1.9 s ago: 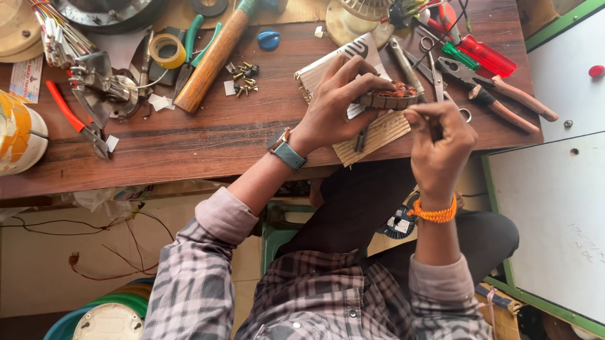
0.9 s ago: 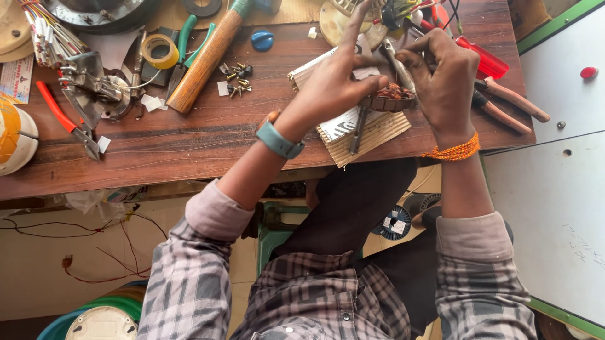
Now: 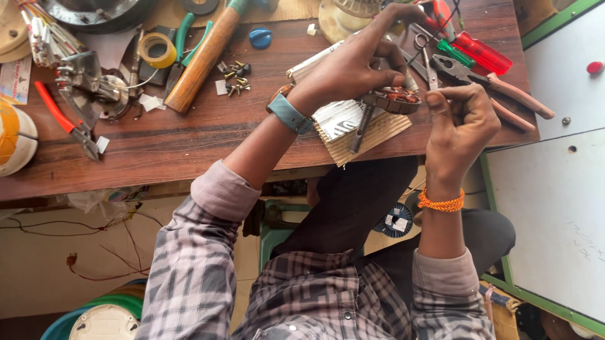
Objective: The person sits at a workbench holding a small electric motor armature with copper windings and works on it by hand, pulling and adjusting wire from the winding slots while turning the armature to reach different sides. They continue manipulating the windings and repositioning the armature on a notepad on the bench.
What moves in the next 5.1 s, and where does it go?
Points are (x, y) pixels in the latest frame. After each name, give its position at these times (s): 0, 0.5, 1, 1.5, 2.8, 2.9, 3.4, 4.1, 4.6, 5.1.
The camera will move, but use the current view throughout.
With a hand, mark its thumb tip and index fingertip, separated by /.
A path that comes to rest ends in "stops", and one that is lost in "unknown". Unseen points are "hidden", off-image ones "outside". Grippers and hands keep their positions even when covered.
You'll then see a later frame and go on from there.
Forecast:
copper-wound motor armature with shaft: (384, 98) (386, 97) (383, 100) (379, 98) (377, 93) (371, 91) (372, 86) (389, 95) (388, 97) (385, 104)
left hand: (398, 81)/(414, 9) (384, 95)/(390, 23) (393, 89)/(409, 14) (376, 93)/(398, 41) (381, 97)/(372, 21) (375, 63)/(364, 1) (380, 82)/outside (395, 117)/(383, 16) (390, 126)/(409, 43) (388, 116)/(399, 92)
right hand: (427, 89)/(439, 99) (370, 125)/(378, 127) (390, 118)/(394, 126) (367, 127)/(372, 133) (393, 69)/(410, 72) (388, 59)/(404, 62) (377, 88)/(388, 87) (388, 121)/(393, 125) (372, 142)/(373, 146) (429, 100)/(439, 107)

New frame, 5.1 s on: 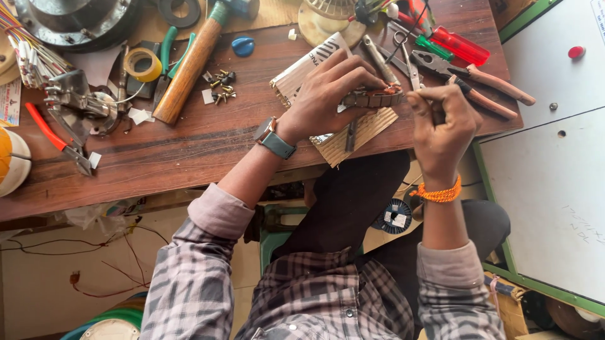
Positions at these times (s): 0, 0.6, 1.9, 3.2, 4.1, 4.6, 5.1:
copper-wound motor armature with shaft: (369, 98) (353, 92) (382, 92) (359, 87) (374, 81) (376, 84) (367, 86)
left hand: (373, 110)/(381, 85) (360, 76)/(342, 4) (396, 108)/(405, 76) (373, 73)/outside (361, 91)/(369, 40) (376, 99)/(387, 71) (363, 109)/(375, 76)
right hand: (411, 91)/(422, 97) (369, 56)/(380, 52) (408, 113)/(412, 116) (369, 53)/(376, 43) (359, 119)/(362, 114) (399, 116)/(397, 111) (398, 99)/(403, 97)

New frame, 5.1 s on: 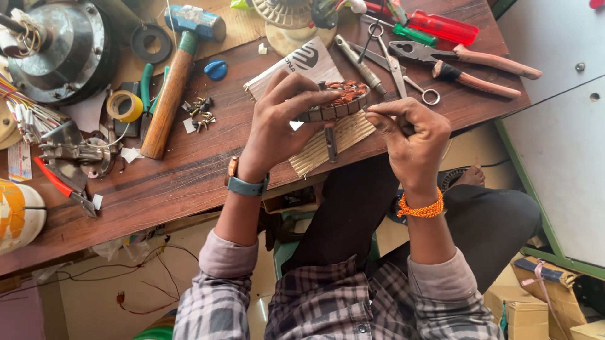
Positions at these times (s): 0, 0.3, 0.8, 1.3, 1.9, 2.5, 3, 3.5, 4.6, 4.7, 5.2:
copper-wound motor armature with shaft: (333, 103) (327, 97) (321, 103) (317, 114) (319, 102) (328, 111) (328, 99) (331, 108) (324, 105) (324, 105) (313, 107)
left hand: (334, 126)/(337, 93) (328, 123)/(332, 88) (319, 99)/(307, 46) (332, 96)/(299, 16) (321, 116)/(289, 40) (315, 130)/(316, 125) (343, 122)/(318, 109) (332, 124)/(321, 97) (328, 102)/(305, 35) (323, 102)/(301, 39) (313, 116)/(284, 52)
right hand: (371, 111)/(377, 108) (358, 95)/(366, 92) (329, 62)/(333, 54) (327, 75)/(337, 68) (320, 135)/(325, 136) (334, 138)/(335, 138) (375, 119)/(380, 120) (384, 86)/(395, 92) (325, 108)/(339, 108) (321, 120)/(334, 120) (316, 134)/(323, 136)

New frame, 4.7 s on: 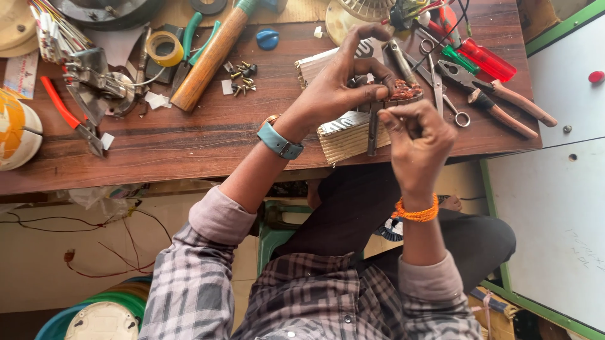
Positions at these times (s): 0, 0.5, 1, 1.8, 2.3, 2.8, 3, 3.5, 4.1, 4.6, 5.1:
copper-wound motor armature with shaft: (386, 97) (380, 96) (393, 100) (389, 94) (389, 93) (385, 88) (386, 99) (392, 109) (413, 107) (438, 114) (405, 113)
left hand: (388, 95)/(384, 32) (377, 104)/(369, 38) (393, 116)/(402, 89) (390, 116)/(389, 85) (400, 85)/(381, 28) (387, 94)/(376, 21) (386, 102)/(380, 35) (392, 129)/(389, 85) (414, 129)/(407, 79) (420, 127)/(451, 103) (393, 125)/(418, 102)
right hand: (380, 110)/(392, 113) (363, 123)/(370, 127) (420, 111)/(432, 116) (423, 85)/(440, 89) (406, 58)/(412, 57) (383, 107)/(397, 106) (375, 128)/(385, 131) (392, 134)/(395, 144) (426, 141)/(423, 151) (445, 145)/(442, 149) (435, 98)/(441, 101)

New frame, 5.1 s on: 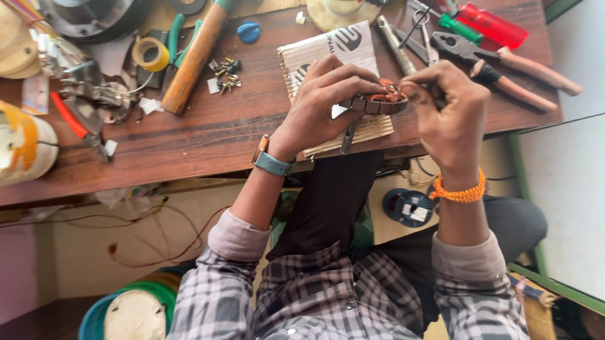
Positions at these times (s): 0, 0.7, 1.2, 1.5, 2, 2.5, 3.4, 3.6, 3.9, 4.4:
copper-wound motor armature with shaft: (372, 100) (365, 87) (362, 84) (369, 88) (366, 95) (363, 92) (378, 94) stops
left hand: (364, 114)/(382, 88) (368, 79)/(356, 13) (364, 85)/(363, 43) (370, 111)/(370, 76) (367, 113)/(368, 87) (370, 90)/(339, 6) (368, 98)/(379, 85) (370, 97)/(381, 84) (373, 102)/(379, 86) (373, 112)/(386, 79)
right hand: (404, 80)/(410, 83) (368, 60)/(391, 55) (356, 116)/(364, 122) (376, 121)/(382, 126) (393, 89)/(404, 88) (366, 57)/(381, 52) (390, 118)/(394, 125) (403, 118)/(401, 125) (382, 121)/(390, 131) (400, 122)/(404, 125)

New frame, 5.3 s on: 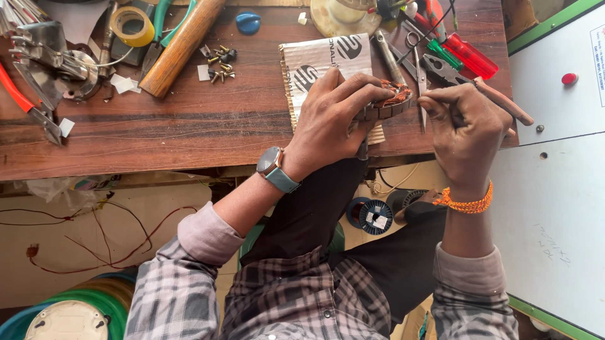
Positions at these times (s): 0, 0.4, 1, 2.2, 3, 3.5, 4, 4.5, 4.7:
copper-wound motor armature with shaft: (383, 104) (384, 105) (379, 109) (390, 103) (370, 102) (369, 108) (371, 105) (365, 100) (366, 98)
left hand: (373, 121)/(387, 95) (383, 126)/(389, 85) (397, 103)/(383, 14) (396, 136)/(396, 84) (354, 127)/(374, 83) (366, 122)/(381, 94) (374, 122)/(382, 84) (379, 93)/outside (371, 92)/(361, 13)
right hand: (422, 95)/(432, 99) (407, 68)/(415, 71) (395, 68)/(405, 71) (387, 125)/(392, 128) (384, 119)/(390, 127) (406, 134)/(415, 140) (391, 74)/(408, 81) (374, 70)/(392, 67) (375, 98)/(391, 97)

